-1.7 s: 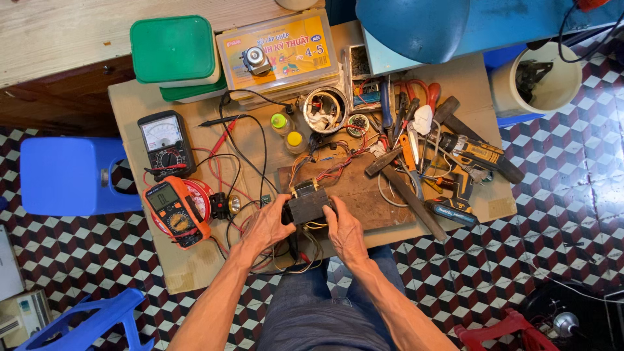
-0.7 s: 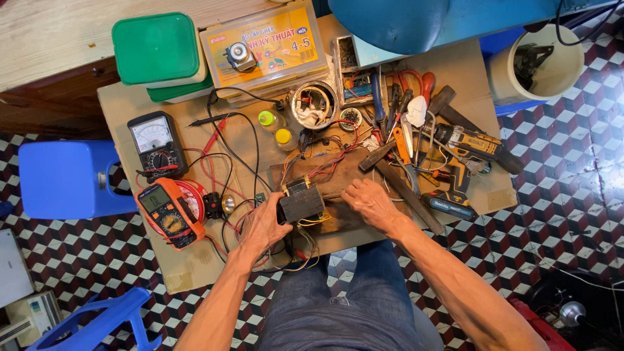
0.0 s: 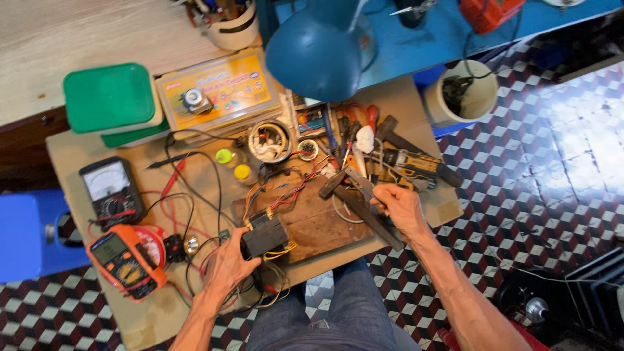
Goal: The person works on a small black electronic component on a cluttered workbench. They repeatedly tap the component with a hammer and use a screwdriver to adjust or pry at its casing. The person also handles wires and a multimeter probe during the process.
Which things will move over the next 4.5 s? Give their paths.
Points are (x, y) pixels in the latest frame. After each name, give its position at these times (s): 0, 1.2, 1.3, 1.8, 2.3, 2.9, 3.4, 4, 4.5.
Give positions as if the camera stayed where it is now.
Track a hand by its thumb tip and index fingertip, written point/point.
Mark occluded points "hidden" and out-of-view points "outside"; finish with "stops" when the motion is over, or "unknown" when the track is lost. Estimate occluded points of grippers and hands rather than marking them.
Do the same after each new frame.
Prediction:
black transformer with wires: (264, 236) (324, 201) (323, 203) (309, 218) (310, 218) (308, 218) (307, 217) (308, 218) (311, 213)
wooden-handled hammer: (361, 210) (361, 210) (361, 210) (361, 202) (371, 219) (345, 227) (339, 228) (330, 232) (315, 240)
left hand: (256, 259)/(245, 229) (327, 220)/(314, 202) (324, 223)/(312, 200) (304, 242)/(285, 216) stops
right hand: (376, 190)/(372, 193) (396, 197)/(393, 191) (371, 204)/(368, 199) (363, 212)/(372, 196) (365, 232)/(373, 219) (345, 234)/(344, 210) (338, 235)/(336, 214) (329, 244)/(326, 222) (316, 249)/(313, 228)

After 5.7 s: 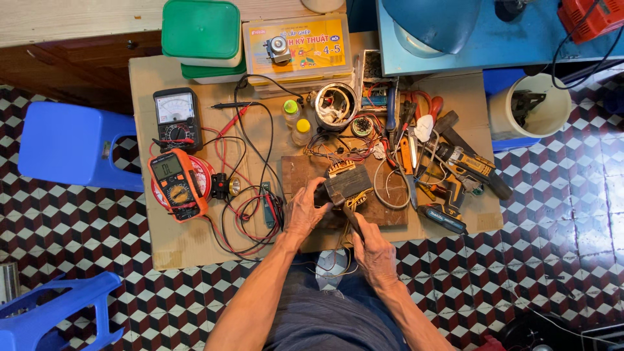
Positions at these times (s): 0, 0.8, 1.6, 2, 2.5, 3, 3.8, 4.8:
black transformer with wires: (348, 183) (345, 186) (347, 185) (346, 187) (347, 187) (350, 182) (347, 185) (327, 198)
wooden-handled hammer: (352, 218) (379, 210) (386, 204) (380, 205) (375, 200) (347, 211) (459, 198) (457, 197)
left hand: (330, 205)/(321, 180) (332, 206)/(322, 180) (332, 206)/(322, 181) (332, 206)/(322, 181) (333, 206)/(324, 181) (332, 204)/(324, 178) (333, 205)/(325, 175) (313, 216)/(316, 190)
right hand: (355, 232)/(357, 213) (377, 218)/(384, 200) (383, 213)/(388, 197) (378, 208)/(383, 192) (371, 207)/(375, 190) (349, 221)/(352, 203) (430, 181)/(437, 167) (339, 187)/(326, 191)

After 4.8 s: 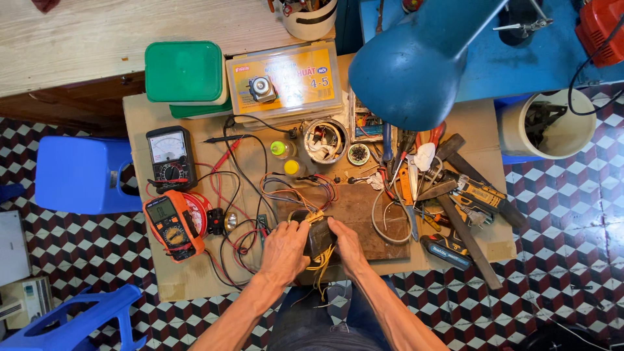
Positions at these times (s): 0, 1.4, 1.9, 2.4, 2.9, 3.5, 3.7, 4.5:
black transformer with wires: (318, 237) (331, 233) (327, 236) (331, 236) (329, 237) stops
left hand: (302, 259)/(303, 234) (307, 243)/(303, 223) (311, 247)/(310, 220) (312, 240)/(310, 220) (307, 253)/(305, 216) (312, 242)/(309, 219) (311, 241)/(310, 218) (308, 242)/(305, 218)
right hand: (331, 221)/(320, 224) (346, 234)/(350, 218) (336, 249)/(342, 219) (354, 237)/(354, 228) (355, 242)/(371, 220) (345, 240)/(376, 220) (342, 235)/(346, 227) (372, 238)/(367, 231)

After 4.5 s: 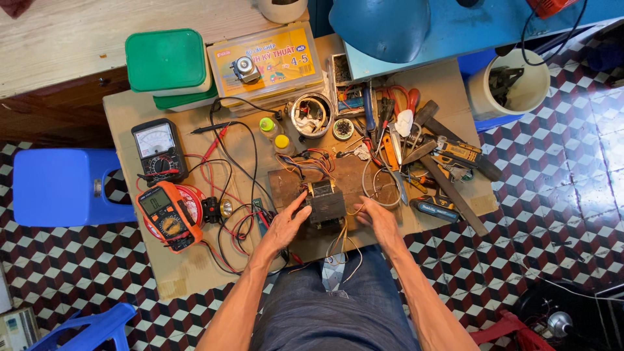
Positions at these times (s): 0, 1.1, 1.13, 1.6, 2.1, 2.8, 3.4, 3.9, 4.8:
wooden-handled hammer: (447, 187) (388, 246) (379, 244) (345, 232) (334, 232) (320, 232) (343, 224) (321, 227) (350, 251)
left hand: (309, 208)/(303, 190) (321, 223)/(307, 195) (320, 224)/(307, 194) (316, 224)/(307, 196) (315, 223)/(305, 196) (318, 226)/(304, 195) (314, 223)/(306, 198) (315, 222)/(305, 198) (316, 229)/(307, 195)
right hand: (368, 200)/(362, 197) (377, 239)/(380, 233) (369, 239)/(372, 232) (343, 230)/(349, 212) (333, 229)/(338, 212) (321, 232)/(325, 213) (342, 223)/(348, 203) (323, 227)/(327, 206) (345, 251)/(351, 231)

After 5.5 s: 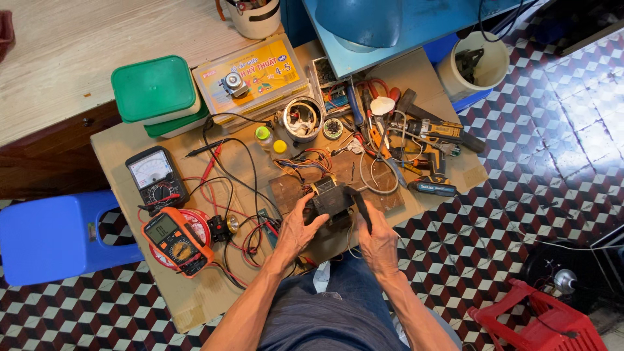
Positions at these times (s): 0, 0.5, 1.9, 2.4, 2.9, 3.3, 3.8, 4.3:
wooden-handled hammer: (365, 214) (427, 187) (435, 137) stops
orange-handled knife: (387, 156) (387, 156) (378, 151) (393, 156) (390, 178) (362, 184) (361, 197) (360, 196)
left hand: (326, 217)/(312, 194) (325, 209)/(313, 194) (346, 204)/(303, 191) (344, 207)/(299, 192) (339, 206)/(298, 192) (341, 207)/(299, 196) (317, 205)/(309, 200) (318, 202)/(308, 200)
right hand: (360, 217)/(363, 201) (413, 185)/(419, 171) (378, 164)/(384, 160) (396, 164)/(388, 157) (393, 182)/(391, 180) (366, 186)/(362, 185) (366, 200)/(354, 192) (370, 197)/(360, 189)

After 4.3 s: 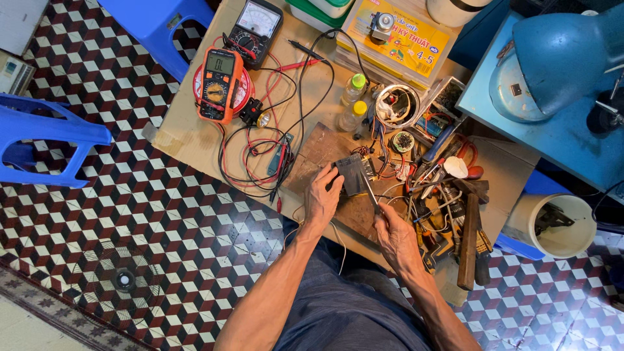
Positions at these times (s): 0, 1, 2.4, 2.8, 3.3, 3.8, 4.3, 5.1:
black transformer with wires: (352, 175) (387, 180) (367, 191) (370, 190) (370, 190) (360, 190) (357, 191) (361, 196)
orange-handled knife: (376, 205) (381, 226) (385, 231) (380, 238) (406, 263) (394, 237) (372, 233) (394, 245)
left hand: (340, 178)/(335, 169) (365, 205)/(369, 153) (353, 174)/(343, 165) (399, 216)/(395, 212) (316, 200)/(316, 191) (324, 198)/(329, 183) (325, 196)/(330, 183) (355, 183)/(350, 179)
right hand: (380, 218)/(378, 205) (365, 217)/(364, 210) (367, 227)/(371, 217) (366, 230)/(363, 233) (400, 249)/(394, 249) (380, 226)/(378, 220) (362, 224)/(367, 212) (375, 226)/(378, 225)

